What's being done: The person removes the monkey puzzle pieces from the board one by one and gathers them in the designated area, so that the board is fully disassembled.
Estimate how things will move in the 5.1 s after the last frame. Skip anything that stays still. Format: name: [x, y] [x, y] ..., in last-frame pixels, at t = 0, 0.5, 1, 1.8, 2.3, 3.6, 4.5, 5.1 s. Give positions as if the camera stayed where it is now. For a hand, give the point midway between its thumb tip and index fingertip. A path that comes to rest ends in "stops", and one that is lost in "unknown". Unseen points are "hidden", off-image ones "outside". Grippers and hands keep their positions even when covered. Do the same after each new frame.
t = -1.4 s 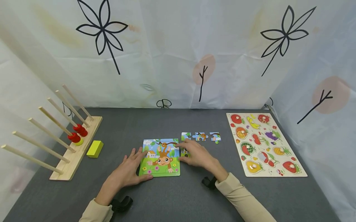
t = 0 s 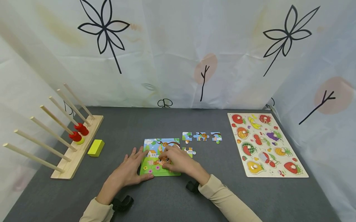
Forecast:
jigsaw piece with monkey's body: [162, 156] [162, 156] [162, 156] [162, 156] [162, 156] [188, 147] [206, 149] [204, 150]
right hand: [159, 164] [156, 163] [155, 161] [156, 160] [158, 157] [184, 146] [204, 147] [201, 151]

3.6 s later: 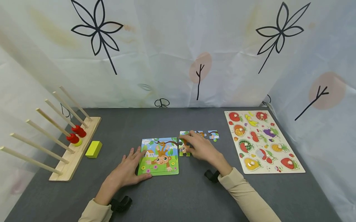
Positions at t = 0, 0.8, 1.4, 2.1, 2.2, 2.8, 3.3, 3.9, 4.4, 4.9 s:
jigsaw piece with monkey's body: [185, 146] [203, 147] stops
right hand: [181, 145] [201, 146] [198, 149] [185, 151] [181, 152] [162, 158] [163, 161] [163, 167] [162, 166] [162, 162]

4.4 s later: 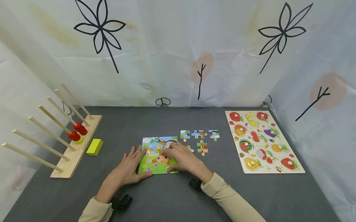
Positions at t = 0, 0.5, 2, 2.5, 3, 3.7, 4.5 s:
jigsaw piece with blue sky and bush: [171, 154] [171, 154] [170, 153] [171, 153] [169, 154] [172, 153] [203, 148]
right hand: [163, 165] [162, 161] [163, 157] [165, 157] [165, 158] [168, 155] [198, 150]

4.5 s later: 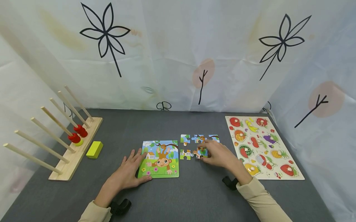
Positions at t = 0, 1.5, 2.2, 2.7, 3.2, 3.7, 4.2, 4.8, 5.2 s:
jigsaw piece with blue sky and bush: [203, 152] [216, 152] stops
right hand: [198, 154] [208, 152] [180, 159] [158, 166] [150, 172] [147, 170] stops

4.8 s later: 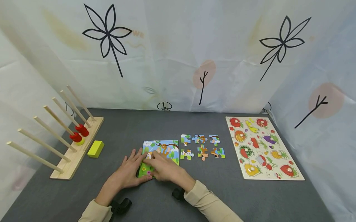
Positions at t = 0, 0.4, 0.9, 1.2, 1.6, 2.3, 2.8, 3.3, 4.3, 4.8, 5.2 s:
green corner jigsaw piece with flowers: [146, 170] [146, 169] [147, 168] [150, 166] [162, 165] [182, 168] [187, 174] [185, 172] hidden hidden hidden
right hand: [145, 168] [145, 169] [147, 169] [152, 165] [161, 165] [182, 170] [186, 175] [183, 175] [167, 166] [158, 168] [156, 172]

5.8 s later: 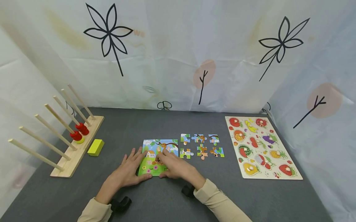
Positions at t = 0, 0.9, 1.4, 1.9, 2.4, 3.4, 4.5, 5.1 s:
green jigsaw piece with monkey's chin: [159, 169] [158, 169] [158, 169] [158, 168] [159, 167] [185, 161] [205, 167] [206, 167]
right hand: [156, 171] [154, 171] [155, 171] [155, 170] [157, 169] [181, 163] [203, 169] [199, 167]

